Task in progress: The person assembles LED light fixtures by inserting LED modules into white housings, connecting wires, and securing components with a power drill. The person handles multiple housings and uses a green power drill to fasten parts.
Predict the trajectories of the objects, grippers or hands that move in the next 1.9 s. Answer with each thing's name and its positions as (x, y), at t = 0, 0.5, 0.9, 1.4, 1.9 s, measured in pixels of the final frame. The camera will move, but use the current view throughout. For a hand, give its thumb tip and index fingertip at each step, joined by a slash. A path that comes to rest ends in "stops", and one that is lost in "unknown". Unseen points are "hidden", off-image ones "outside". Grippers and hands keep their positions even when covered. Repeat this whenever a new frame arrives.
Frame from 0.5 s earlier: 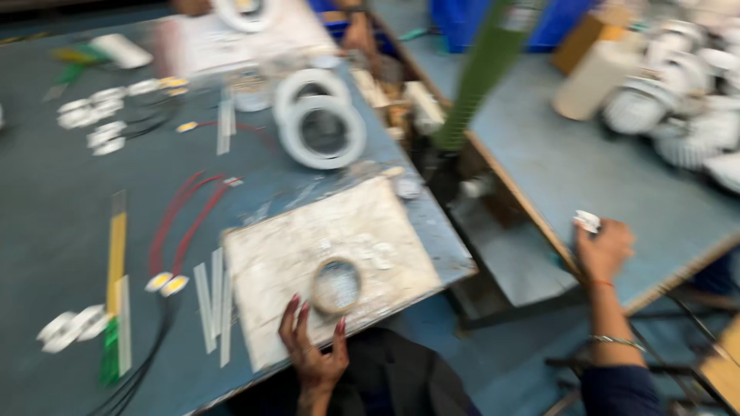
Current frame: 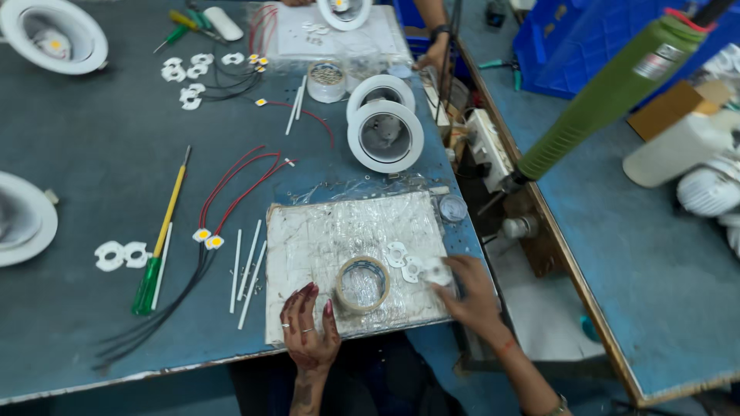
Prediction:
left hand: (328, 300)/(316, 288) (328, 311)/(320, 301) (286, 315)/(283, 308) (211, 320)/(202, 309) (230, 317)/(222, 300)
right hand: (437, 284)/(448, 260) (392, 295)/(381, 266) (379, 281)/(370, 254) (370, 277)/(364, 247) (381, 275)/(381, 242)

